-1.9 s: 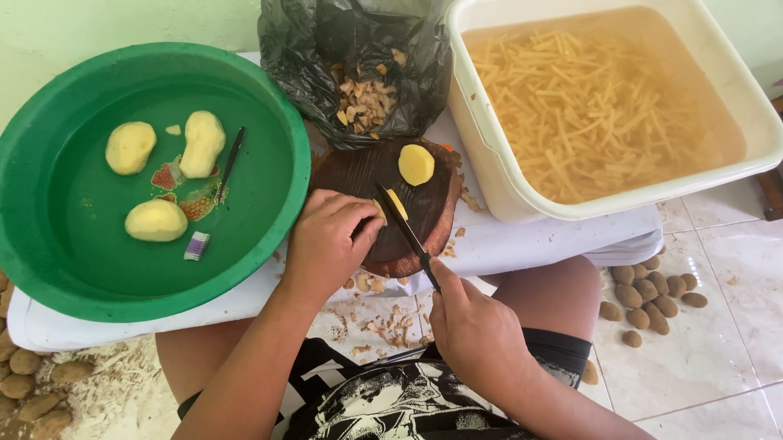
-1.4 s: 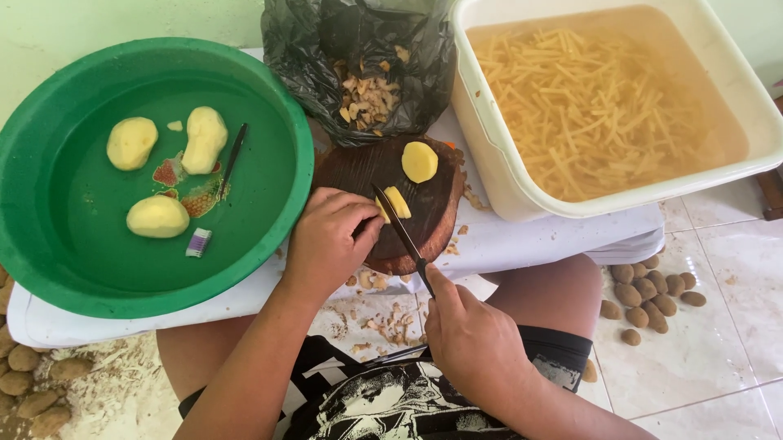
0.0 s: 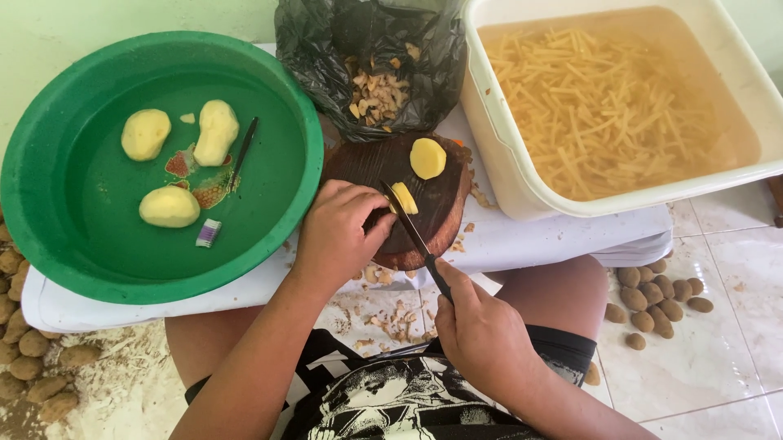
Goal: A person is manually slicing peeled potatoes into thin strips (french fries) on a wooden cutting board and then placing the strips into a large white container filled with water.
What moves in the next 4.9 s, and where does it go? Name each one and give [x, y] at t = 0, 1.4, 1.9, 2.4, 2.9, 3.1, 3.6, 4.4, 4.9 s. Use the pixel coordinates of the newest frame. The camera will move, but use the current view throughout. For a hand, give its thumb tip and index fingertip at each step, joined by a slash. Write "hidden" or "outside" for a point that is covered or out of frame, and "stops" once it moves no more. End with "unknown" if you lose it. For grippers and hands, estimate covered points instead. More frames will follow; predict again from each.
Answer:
black-handled kitchen knife: [418, 241] [434, 245] [430, 248] [425, 245] [426, 245] [430, 247] [432, 245] [428, 242] [434, 232]
right hand: [446, 306]/[450, 263] [459, 306]/[462, 263] [457, 306]/[459, 267] [454, 306]/[455, 267] [455, 306]/[454, 265] [457, 305]/[458, 263] [460, 302]/[459, 259] [460, 301]/[457, 259] [462, 291]/[459, 248]

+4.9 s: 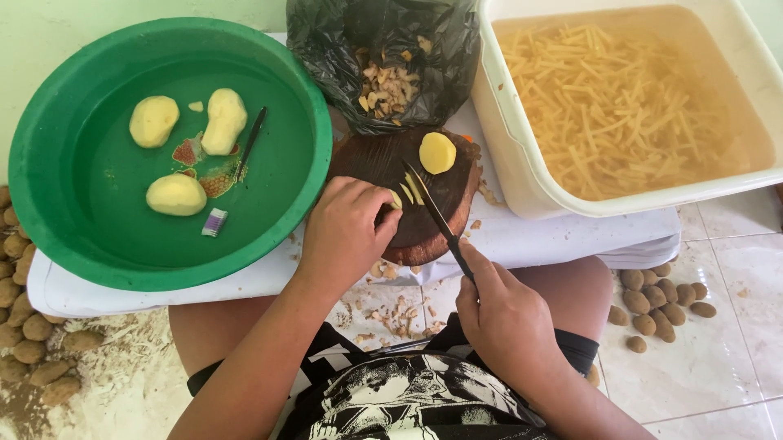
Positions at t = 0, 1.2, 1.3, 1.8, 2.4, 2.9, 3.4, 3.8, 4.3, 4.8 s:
black-handled kitchen knife: [443, 226] [457, 204] [459, 205] [473, 205] [432, 230] [430, 229] [425, 229] [419, 233] [421, 231] [414, 235]
peeled potato piece cut into strips: [403, 194] [412, 185] [412, 184] [428, 193] [394, 199] [396, 199] [392, 196] stops
left hand: [391, 213]/[389, 206] [410, 204]/[413, 193] [418, 205]/[411, 189] [418, 188]/[422, 184] [374, 218]/[381, 200] [379, 212]/[392, 194] [379, 220]/[382, 204] [384, 222]/[381, 208] [379, 219]/[383, 207] [378, 218]/[380, 204]
right hand: [470, 286]/[468, 243] [484, 258]/[481, 220] [486, 260]/[485, 222] [496, 270]/[503, 226] [461, 288]/[459, 244] [462, 284]/[457, 243] [460, 284]/[456, 243] [453, 284]/[444, 243] [453, 285]/[448, 242] [450, 289]/[441, 248]

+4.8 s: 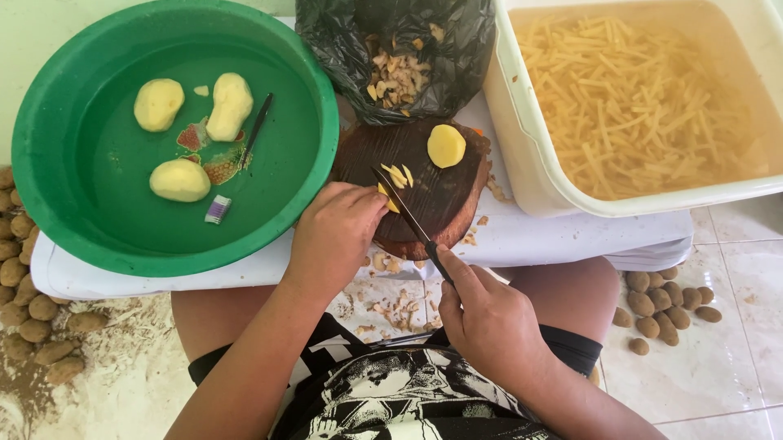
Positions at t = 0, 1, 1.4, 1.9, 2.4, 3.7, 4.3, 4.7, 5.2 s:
black-handled kitchen knife: [418, 232] [432, 233] [437, 231] [447, 229] [442, 225] [440, 204] [666, 114] [635, 110] [670, 108]
peeled potato piece cut into strips: [391, 188] [394, 188] [396, 189] [409, 188] [409, 185] [404, 189] [624, 52] hidden hidden
left hand: [382, 213]/[384, 199] [381, 214]/[389, 200] [384, 211]/[383, 193] [394, 202]/[410, 185] [388, 208]/[405, 179] [393, 190]/[406, 164] [603, 76]/[620, 71] [609, 109]/[609, 101] [557, 64]/[570, 77]
right hand: [453, 288]/[446, 246] [462, 291]/[462, 248] [467, 289]/[467, 246] [488, 285]/[472, 249] [482, 281]/[473, 245] [488, 240]/[468, 218] [730, 161]/[700, 138] [692, 131]/[663, 127] [747, 140]/[722, 118]

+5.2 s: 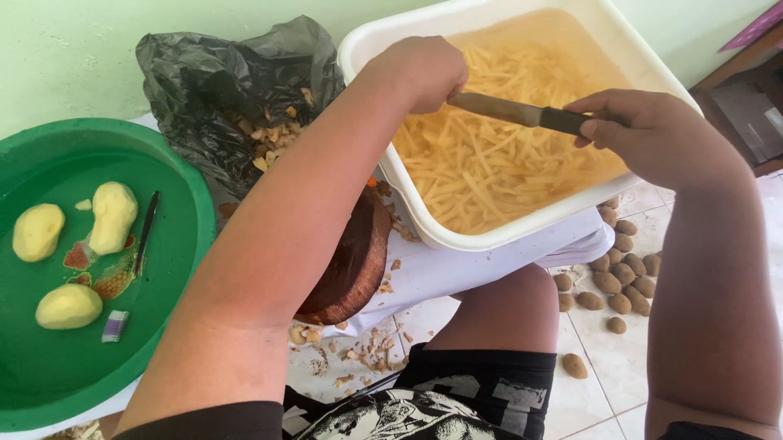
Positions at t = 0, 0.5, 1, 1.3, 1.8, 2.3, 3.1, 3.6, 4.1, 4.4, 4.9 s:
black-handled kitchen knife: [529, 115] [555, 98] [530, 88] [545, 82] [536, 79] [531, 76] [237, 222] [117, 248] [91, 250] [92, 252] [115, 246]
peeled potato half: [334, 202] [334, 202] [334, 202] [334, 202] [344, 203] [289, 187] [270, 275] [168, 298] [150, 299] [152, 300] [170, 294]
single thin potato strip: hidden [288, 256] [307, 248] hidden hidden hidden hidden hidden hidden hidden hidden
left hand: [426, 93]/[443, 101] [346, 125]/[349, 119] [295, 250]/[299, 246] [433, 123]/[429, 117] [344, 228]/[342, 188] [305, 209]/[287, 172] [263, 228]/[283, 216] [139, 256]/[169, 238] [117, 257]/[148, 241] [121, 261]/[148, 243] [144, 249]/[171, 236]
right hand: [597, 131]/[576, 114] [620, 159]/[613, 122] [580, 144]/[573, 118] [587, 135]/[579, 110] [578, 127]/[572, 105] [574, 127]/[570, 104] [312, 271]/[301, 239] [432, 159]/[449, 179] [336, 148]/[328, 153] [426, 142]/[426, 146] [317, 204]/[304, 187]

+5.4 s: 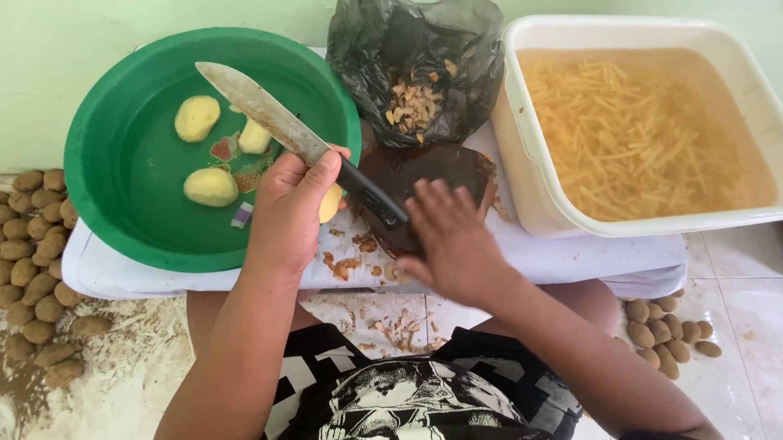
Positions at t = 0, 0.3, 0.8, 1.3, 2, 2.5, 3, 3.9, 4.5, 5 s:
black-handled kitchen knife: [306, 145] [308, 149] [377, 156] [487, 172] [491, 187] [487, 192] [479, 198] [451, 196] [399, 206] [323, 134]
peeled potato half: [328, 202] [331, 206] [386, 222] [430, 195] [430, 189] [375, 150] [311, 144] [291, 166] [269, 168] hidden
left hand: [331, 156]/[343, 154] [337, 160]/[350, 158] [405, 177]/[411, 179] [440, 219]/[435, 169] [441, 215]/[430, 173] [375, 171]/[386, 124] [309, 169]/[316, 131] [289, 185]/[293, 159] [272, 186]/[266, 165] [282, 197]/[288, 166]
right hand: [392, 261]/[411, 202] [421, 216]/[452, 171] [460, 254]/[468, 201] [500, 244]/[517, 206] [506, 247]/[513, 209] [504, 250]/[513, 213] [498, 254]/[506, 216] [480, 237]/[470, 212] [437, 242]/[417, 216] [345, 126]/[358, 139]

